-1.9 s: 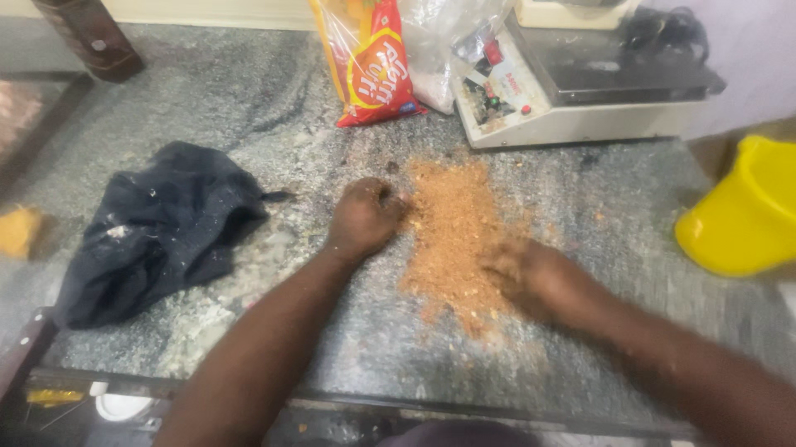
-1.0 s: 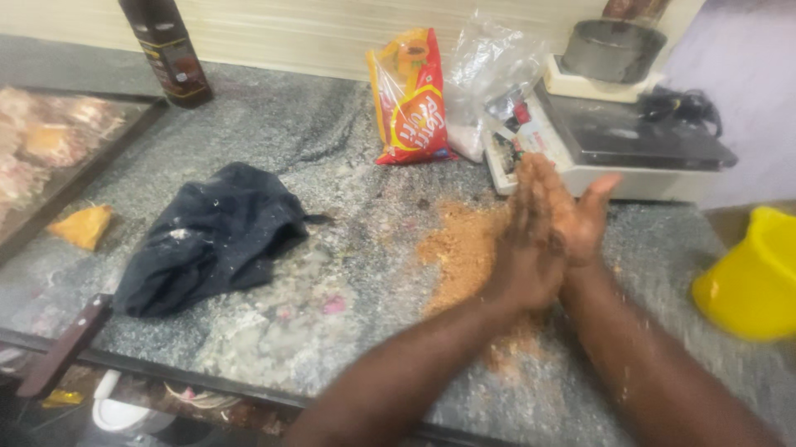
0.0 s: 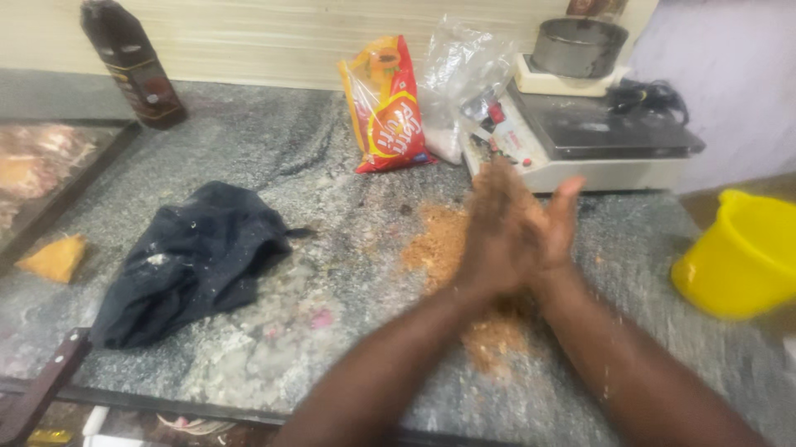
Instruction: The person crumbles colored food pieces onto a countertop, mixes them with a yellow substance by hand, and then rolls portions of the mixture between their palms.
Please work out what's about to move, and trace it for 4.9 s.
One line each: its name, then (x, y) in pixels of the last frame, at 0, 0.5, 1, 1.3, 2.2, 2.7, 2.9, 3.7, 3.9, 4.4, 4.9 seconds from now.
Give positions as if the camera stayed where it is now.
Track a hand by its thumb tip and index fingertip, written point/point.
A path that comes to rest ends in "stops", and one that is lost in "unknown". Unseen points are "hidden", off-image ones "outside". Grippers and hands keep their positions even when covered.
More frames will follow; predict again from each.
orange-brown crumb mixture: (463, 264) (471, 296) (475, 299) (465, 296) (470, 300) (480, 298) (474, 283) (468, 278) (465, 278) (471, 282) (464, 284)
left hand: (536, 205)/(497, 154) (530, 199)/(486, 151) (532, 183)/(491, 134) (529, 185)/(490, 131) (476, 211)/(458, 167) (472, 226)/(453, 201) (443, 264)/(419, 220) (449, 286)/(435, 241) (438, 279)/(425, 238) (436, 249)/(419, 217) (441, 256)/(428, 223)
right hand: (580, 183)/(492, 167) (591, 185)/(495, 167) (563, 196)/(484, 176) (579, 191)/(477, 178) (613, 196)/(505, 194) (508, 200)/(476, 202) (510, 264)/(503, 219) (471, 260)/(475, 226) (496, 280)/(487, 248) (508, 306)/(507, 251) (496, 305)/(506, 249)

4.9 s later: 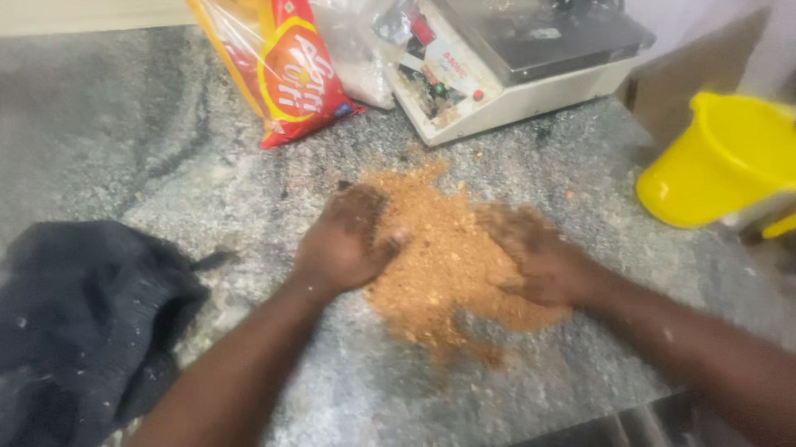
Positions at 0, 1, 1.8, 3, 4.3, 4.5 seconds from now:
orange-brown crumb mixture: (442, 258) (456, 269) (469, 288) (471, 291) (482, 303) (477, 299)
left hand: (407, 235)/(378, 193) (444, 137)/(425, 130) (457, 134)/(419, 93) (513, 137)/(450, 85) (524, 147)/(452, 60) (485, 150)/(420, 70)
right hand: (482, 271)/(478, 203) (476, 172)/(416, 175) (522, 146)/(434, 128) (505, 145)/(433, 111) (543, 133)/(452, 91) (571, 123)/(464, 71)

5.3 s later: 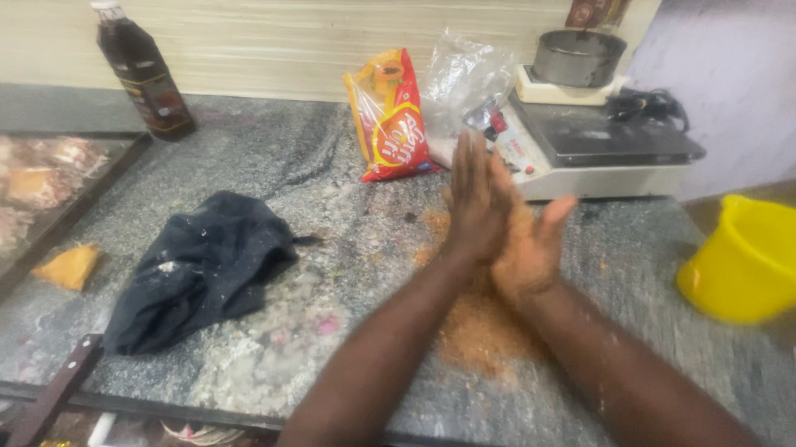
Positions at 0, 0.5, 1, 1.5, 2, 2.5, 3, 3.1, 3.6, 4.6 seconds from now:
orange-brown crumb mixture: (479, 313) (483, 309) (498, 314) (483, 322) (487, 321) (488, 320) (495, 318) (487, 321) (485, 314) (485, 292)
left hand: (513, 189)/(484, 136) (482, 198)/(465, 166) (493, 224)/(487, 226) (493, 170)/(489, 151) (503, 185)/(496, 167) (501, 191)/(483, 174) (491, 197)/(491, 187) (477, 192)/(490, 182) (478, 195)/(487, 187) (522, 202)/(513, 191)
right hand: (578, 204)/(500, 158) (559, 203)/(498, 176) (528, 203)/(494, 208) (538, 213)/(485, 202) (531, 191)/(488, 184) (545, 197)/(487, 184) (530, 201)/(477, 196) (532, 211)/(480, 207) (545, 212)/(480, 200) (563, 199)/(508, 194)

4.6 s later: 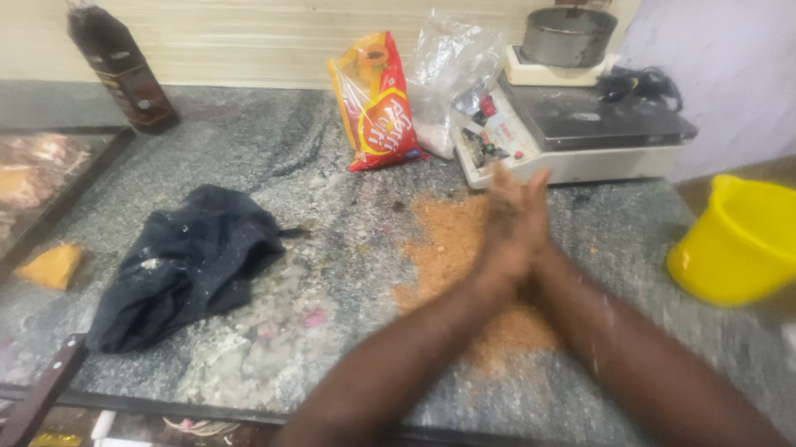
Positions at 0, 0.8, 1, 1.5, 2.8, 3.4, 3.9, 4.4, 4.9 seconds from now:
orange-brown crumb mixture: (473, 276) (482, 283) (494, 296) (478, 298) (472, 309) (485, 310) (480, 311) (472, 310) (473, 301)
left hand: (508, 183)/(500, 172) (469, 184)/(448, 184) (502, 234)/(483, 235) (487, 165)/(490, 159) (459, 171)/(454, 164) (497, 176)/(477, 148) (527, 182)/(469, 141) (484, 147)/(447, 120) (497, 156)/(456, 120)
right hand: (551, 178)/(495, 174) (537, 192)/(508, 190) (529, 194)/(505, 199) (529, 184)/(479, 176) (527, 180)/(462, 175) (535, 177)/(492, 161) (519, 180)/(483, 159) (530, 181)/(474, 150) (539, 165)/(486, 144)

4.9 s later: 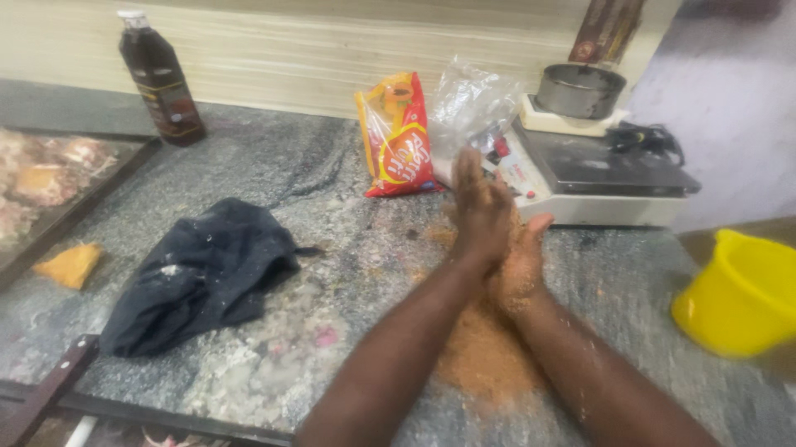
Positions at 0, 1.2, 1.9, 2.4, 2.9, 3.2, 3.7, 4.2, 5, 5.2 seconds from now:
orange-brown crumb mixture: (483, 338) (487, 344) (487, 338) (495, 334) (487, 326) (493, 321) (493, 322) (475, 295) (478, 312) (478, 312)
left hand: (514, 202)/(476, 167) (530, 204)/(497, 164) (486, 230)/(473, 216) (473, 277)/(451, 257) (482, 337)/(462, 296) (470, 277)/(452, 246) (481, 292)/(457, 246) (395, 304)/(369, 267) (417, 253)/(388, 228) (423, 236)/(398, 216)
right hand: (551, 214)/(501, 190) (571, 229)/(509, 203) (508, 243)/(488, 237) (518, 244)/(488, 227) (495, 342)/(480, 280) (490, 255)/(482, 249) (500, 309)/(505, 252) (468, 366)/(446, 316) (539, 254)/(535, 246) (506, 261)/(517, 233)

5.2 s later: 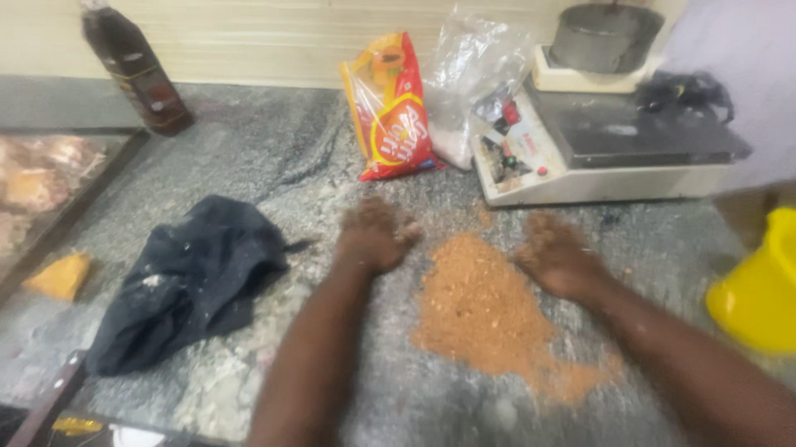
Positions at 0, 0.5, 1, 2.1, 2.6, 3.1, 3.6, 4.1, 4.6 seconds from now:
orange-brown crumb mixture: (485, 308) (496, 330) (512, 327) (504, 345) (508, 319) (511, 324) (509, 322) (505, 327) (517, 335)
left hand: (417, 231)/(390, 207) (485, 298)/(476, 266) (510, 346)/(475, 277) (510, 398)/(486, 303) (500, 277)/(477, 231) (499, 278)/(486, 229) (461, 305)/(446, 285) (495, 404)/(473, 309) (529, 281)/(513, 253)
right hand: (515, 251)/(528, 217) (513, 354)/(498, 267) (522, 341)/(541, 276) (513, 373)/(504, 304) (526, 240)/(519, 246) (538, 261)/(532, 238) (562, 276)/(563, 274) (524, 353)/(535, 284) (529, 264)/(505, 254)

